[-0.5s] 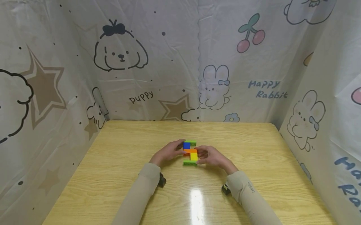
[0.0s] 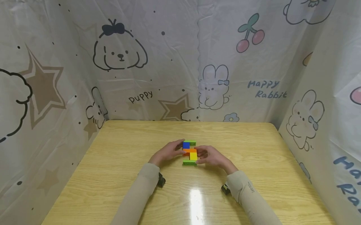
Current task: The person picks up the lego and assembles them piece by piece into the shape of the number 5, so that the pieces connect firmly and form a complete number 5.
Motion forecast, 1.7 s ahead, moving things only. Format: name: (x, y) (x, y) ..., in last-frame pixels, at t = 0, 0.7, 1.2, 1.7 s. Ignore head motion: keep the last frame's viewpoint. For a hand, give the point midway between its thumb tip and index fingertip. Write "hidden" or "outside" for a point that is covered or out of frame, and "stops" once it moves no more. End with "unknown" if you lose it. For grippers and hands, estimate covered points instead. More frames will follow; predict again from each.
left hand: (185, 144) (185, 143) (179, 143) (155, 137)
right hand: (194, 154) (194, 153) (199, 151) (218, 143)

